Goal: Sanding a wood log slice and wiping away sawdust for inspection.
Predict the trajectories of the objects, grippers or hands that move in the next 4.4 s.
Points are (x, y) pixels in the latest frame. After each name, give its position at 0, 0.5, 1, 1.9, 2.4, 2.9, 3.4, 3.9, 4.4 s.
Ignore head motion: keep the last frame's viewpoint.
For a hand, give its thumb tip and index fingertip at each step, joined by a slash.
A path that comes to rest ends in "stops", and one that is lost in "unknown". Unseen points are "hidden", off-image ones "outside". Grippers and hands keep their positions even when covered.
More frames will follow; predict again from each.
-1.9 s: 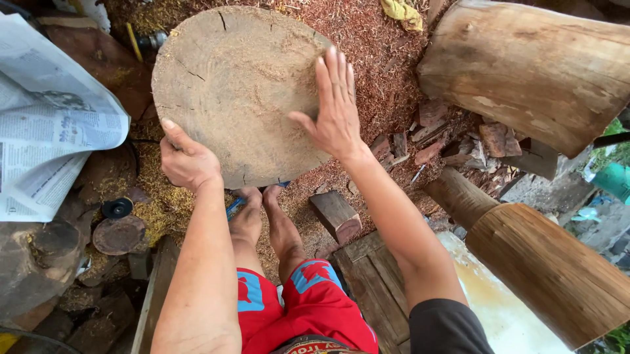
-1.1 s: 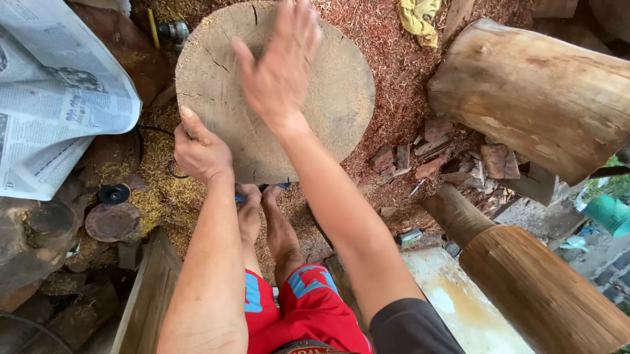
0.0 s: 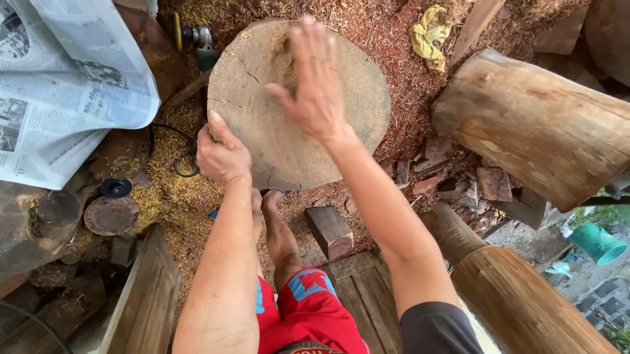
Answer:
round wood log slice: (298, 104) (298, 105) (296, 105) (300, 102) (302, 99) (302, 97) (309, 93) (309, 91) (310, 88)
left hand: (214, 113)/(214, 123) (213, 114)/(213, 124) (212, 114)/(212, 125) (209, 115)/(210, 125) (207, 116)/(208, 124) (203, 117)/(204, 124) stops
right hand: (265, 85)/(300, 28) (259, 88)/(294, 35) (244, 95)/(280, 33) (266, 96)/(301, 26) (248, 120)/(264, 42) (234, 136)/(239, 74) (241, 140)/(233, 82) (239, 143)/(234, 76) (249, 140)/(236, 81)

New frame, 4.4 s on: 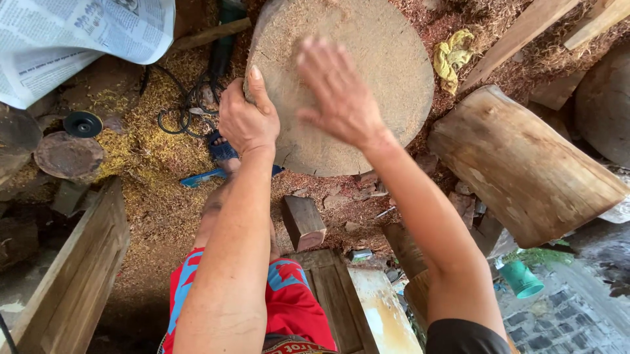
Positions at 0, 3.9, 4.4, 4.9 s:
round wood log slice: (340, 81) (333, 111) stops
right hand: (293, 113)/(304, 46) (301, 222)/(296, 217) (293, 226)/(289, 221) (295, 233)/(291, 227)

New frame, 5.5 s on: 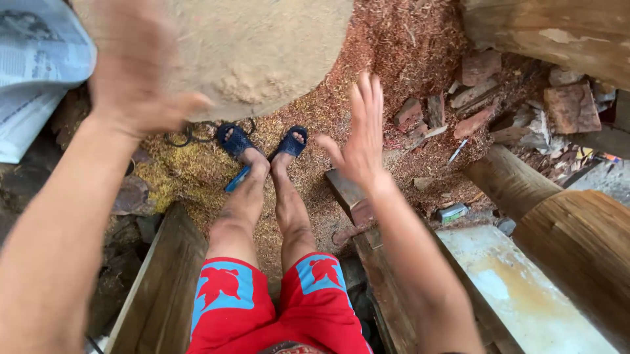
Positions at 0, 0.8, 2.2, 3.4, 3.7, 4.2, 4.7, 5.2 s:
left hand: (198, 109)/(170, 33) (173, 205)/(147, 198) (201, 195)/(183, 187) (84, 95)/(109, 51) (77, 91)/(114, 53) (59, 87)/(105, 48) (43, 85)/(105, 48) (46, 85)/(103, 47)
right hand: (317, 136)/(359, 88) (237, 141)/(224, 81) (224, 155)/(178, 96) (175, 116)/(122, 39) (197, 133)/(163, 54) (162, 107)/(109, 38) (168, 120)/(119, 56) (163, 106)/(106, 57)

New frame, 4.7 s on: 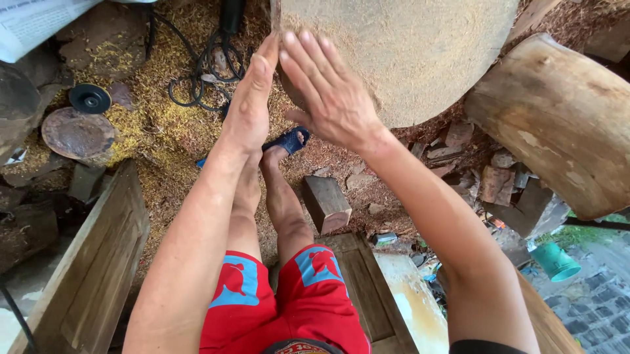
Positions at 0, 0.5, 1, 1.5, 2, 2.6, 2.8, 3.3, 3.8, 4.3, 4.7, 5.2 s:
left hand: (254, 65)/(273, 32) (258, 68)/(276, 33) (254, 70)/(276, 32) (250, 65)/(272, 34) (250, 67)/(266, 35) (255, 73)/(280, 37) (319, 99)/(303, 25) (374, 171)/(379, 110) (373, 177)/(386, 120) (347, 178)/(375, 128) (350, 180)/(385, 131) (344, 180)/(376, 129)
right hand: (282, 119)/(287, 49) (293, 108)/(286, 49) (293, 95)/(283, 45) (293, 112)/(292, 52) (294, 75)/(304, 5) (389, 123)/(401, 88) (413, 154)/(396, 146) (387, 160)/(374, 148) (393, 172)/(365, 132) (388, 179)/(370, 134) stops

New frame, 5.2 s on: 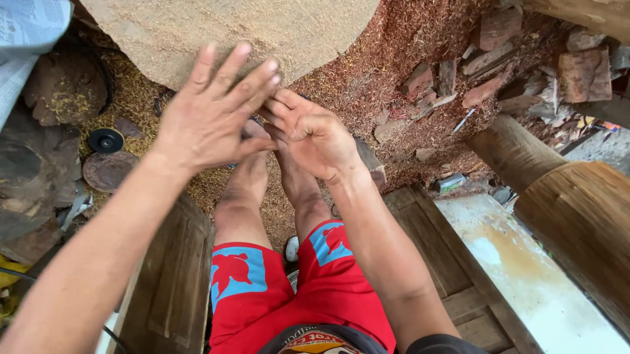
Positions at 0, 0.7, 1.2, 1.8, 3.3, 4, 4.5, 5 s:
left hand: (272, 147)/(273, 74) (267, 149)/(298, 79) (255, 147)/(267, 61) (250, 146)/(267, 71) (261, 110)/(256, 66) (300, 112)/(314, 43) (284, 94)/(315, 52) (298, 84)/(338, 35)
right hand: (294, 134)/(257, 86) (297, 135)/(260, 83) (297, 127)/(260, 90) (274, 133)/(259, 82) (299, 125)/(269, 92) (318, 110)/(317, 55) (310, 116)/(318, 59) (311, 120)/(321, 56)

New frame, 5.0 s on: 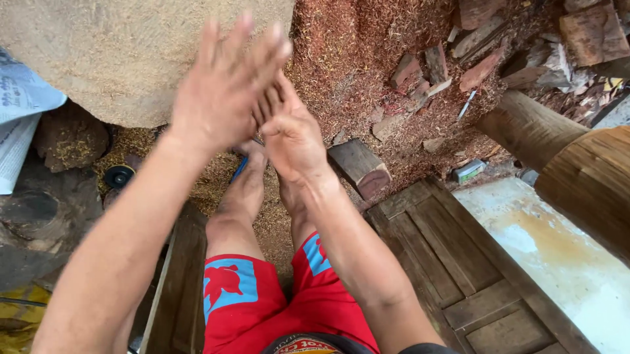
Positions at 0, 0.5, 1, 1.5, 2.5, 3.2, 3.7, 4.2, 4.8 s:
left hand: (255, 93)/(277, 38) (244, 134)/(271, 62) (244, 103)/(271, 31) (267, 126)/(265, 50) (207, 234)/(161, 215) (211, 207)/(157, 180) (200, 214)/(161, 193) (186, 222)/(144, 210) (280, 90)/(228, 37)
right hand: (264, 126)/(271, 61) (267, 131)/(273, 62) (264, 134)/(269, 64) (271, 138)/(271, 65) (327, 69)/(264, 40) (215, 191)/(178, 147) (171, 202)/(122, 146) (164, 190)/(118, 129) outside

